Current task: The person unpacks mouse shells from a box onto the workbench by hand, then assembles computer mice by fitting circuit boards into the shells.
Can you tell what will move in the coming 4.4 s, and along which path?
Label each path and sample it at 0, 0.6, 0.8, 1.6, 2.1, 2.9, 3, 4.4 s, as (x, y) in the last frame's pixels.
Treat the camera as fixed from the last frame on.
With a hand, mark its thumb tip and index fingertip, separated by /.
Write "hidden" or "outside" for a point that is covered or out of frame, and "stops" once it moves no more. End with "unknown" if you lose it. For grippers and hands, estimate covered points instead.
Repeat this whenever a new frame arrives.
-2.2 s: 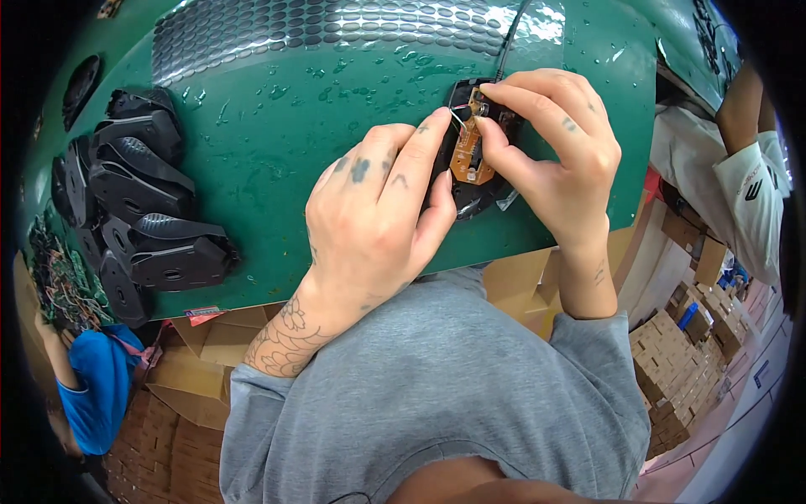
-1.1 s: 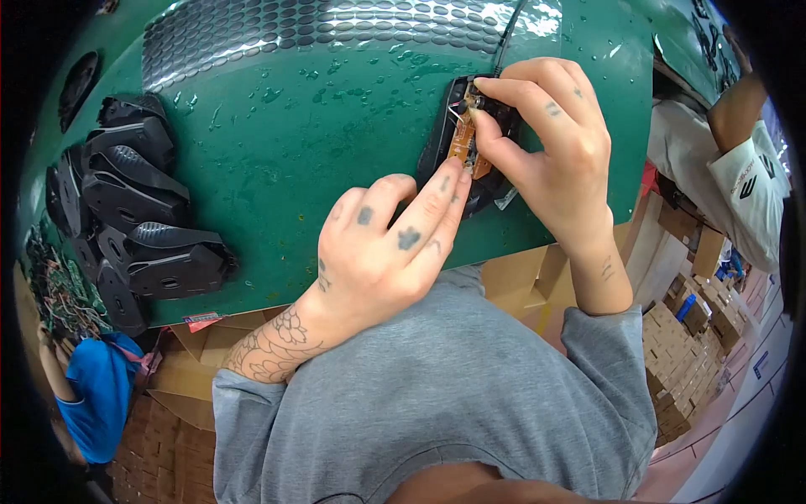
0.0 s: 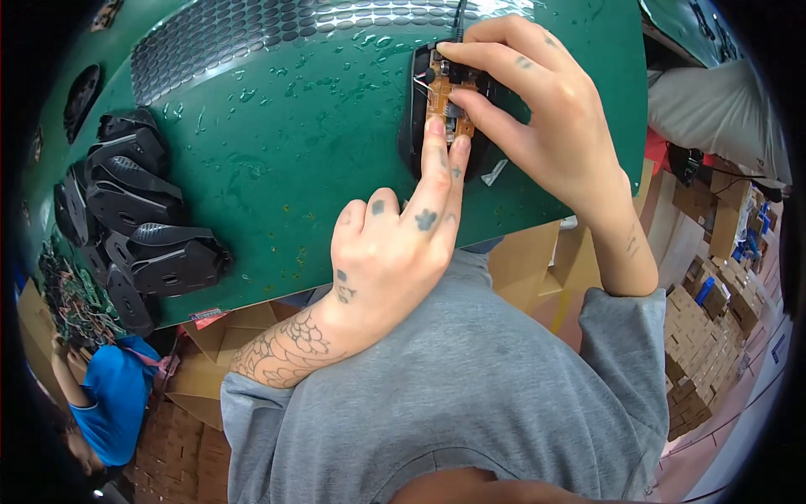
left hand: (404, 191)/(448, 145) (442, 182)/(424, 111) (433, 181)/(421, 113) (434, 183)/(424, 114) (434, 183)/(432, 123) (434, 184)/(451, 145) (432, 184)/(450, 147) (435, 181)/(460, 146)
right hand: (464, 91)/(447, 58) (453, 75)/(453, 51) (452, 85)/(454, 60) (455, 81)/(457, 57) (461, 78)/(439, 69) (472, 82)/(452, 77) (470, 86)/(449, 81) (478, 126)/(460, 108)

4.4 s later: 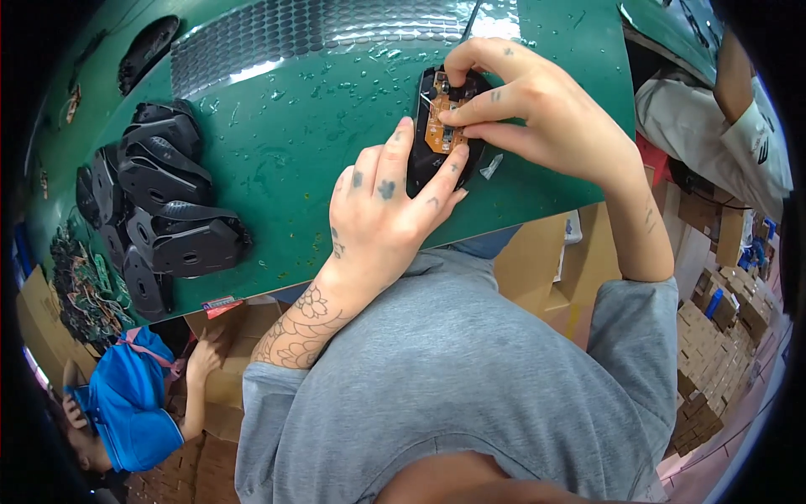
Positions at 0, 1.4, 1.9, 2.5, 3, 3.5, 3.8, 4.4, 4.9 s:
black mouse bottom shell: (447, 130) (445, 121) (450, 120) (410, 108) (400, 123) stops
orange circuit board with cable: (447, 116) (447, 106) (449, 104) (410, 92) (407, 107) stops
left hand: (439, 187)/(460, 152) (450, 186)/(467, 146) (448, 174)/(466, 136) (407, 188)/(428, 138) outside outside unknown
right hand: (475, 132)/(458, 117) (466, 144)/(453, 132) (493, 81)/(489, 68) (465, 36)/(466, 28) (443, 34)/(441, 13) (446, 44)/(455, 38) outside outside outside

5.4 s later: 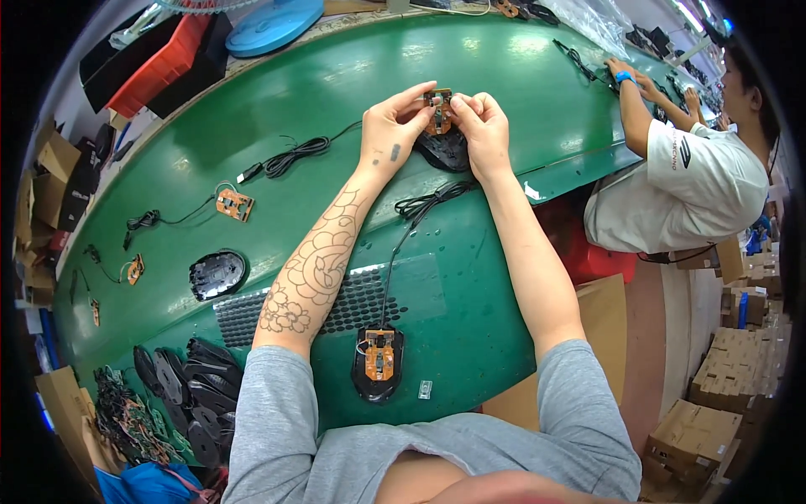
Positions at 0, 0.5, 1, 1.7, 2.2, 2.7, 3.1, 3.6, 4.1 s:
orange circuit board with cable: (437, 112) (432, 109) (435, 111) (422, 111) (434, 102) (436, 106) (424, 108) (423, 110) (473, 85)
left hand: (431, 115)/(432, 85) (423, 112)/(430, 89) (395, 302)/(397, 298) (384, 318)/(380, 311) (402, 172)/(371, 179) (414, 105)/(398, 119) (407, 105)/(397, 117) (397, 103)/(386, 92) (384, 101)/(372, 73)
right hand: (459, 101)/(476, 115) (451, 101)/(463, 102) (451, 94)/(460, 93) (449, 104)/(459, 101) (451, 94)/(469, 99) (453, 99)/(472, 106) (446, 99)/(466, 105) (436, 101)/(458, 102) (478, 93)/(501, 84)

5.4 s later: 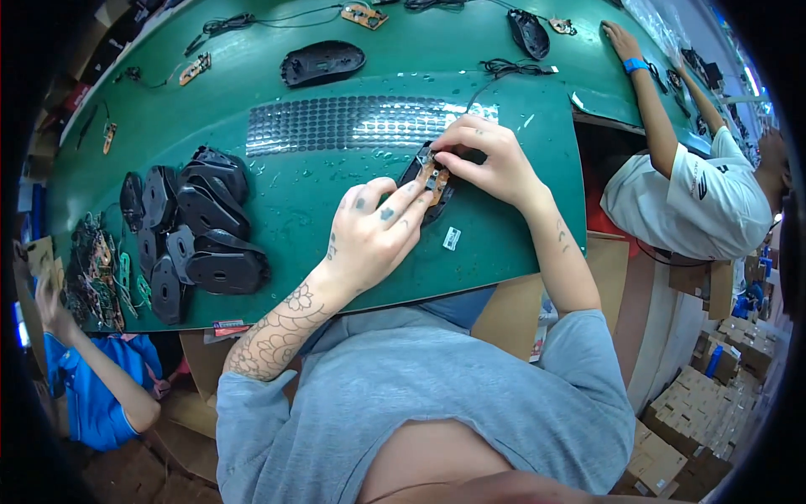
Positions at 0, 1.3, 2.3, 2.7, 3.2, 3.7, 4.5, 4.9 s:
black mouse bottom shell: (428, 184) (390, 192) (396, 188) stops
orange circuit board with cable: (433, 178) (392, 192) (400, 187) stops
left hand: (409, 218)/(422, 199) (363, 202)/(364, 196) unknown
right hand: (446, 159)/(440, 149) (413, 199)/(417, 176) (415, 199)/(411, 174) stops

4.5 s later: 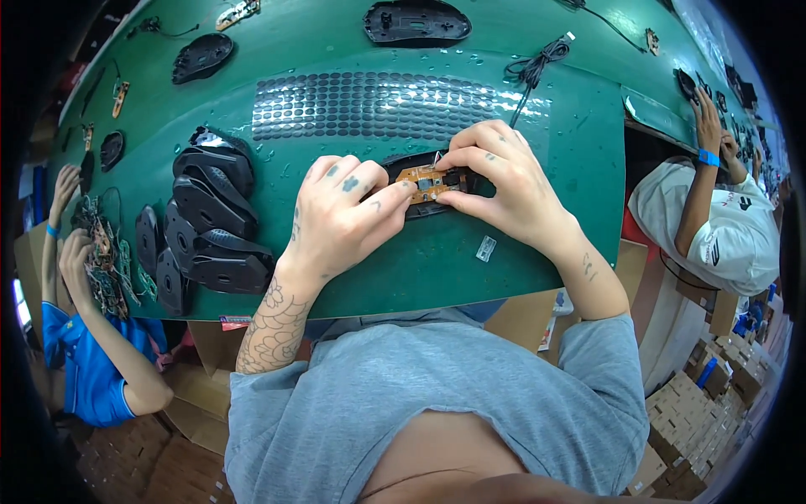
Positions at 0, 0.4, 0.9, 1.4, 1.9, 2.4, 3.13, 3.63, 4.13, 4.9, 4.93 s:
left hand: (396, 198)/(405, 191) (392, 198)/(408, 187) (393, 201)/(405, 191) (399, 197)/(406, 187) (400, 194)/(398, 182) (402, 196)/(397, 184) (423, 218)/(414, 157) stops

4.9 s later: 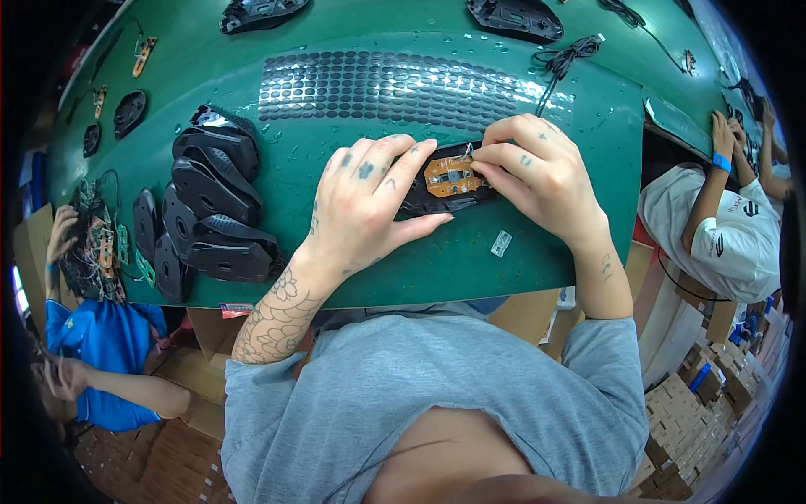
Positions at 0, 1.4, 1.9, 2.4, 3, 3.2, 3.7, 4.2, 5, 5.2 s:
left hand: (436, 209)/(433, 143) (430, 210)/(436, 178) (428, 208)/(451, 179) (432, 208)/(455, 189) (431, 209)/(452, 192) (431, 209)/(452, 192) (410, 201)/(444, 185) (421, 193)/(439, 182) (414, 189)/(436, 173) (417, 171)/(424, 157)
right hand: (485, 165)/(487, 158) (487, 182)/(488, 164) (483, 188)/(480, 160) (502, 191)/(499, 157) (502, 195)/(496, 158) (492, 193)/(487, 161) (486, 191)/(481, 162) (486, 188)/(483, 161) stops

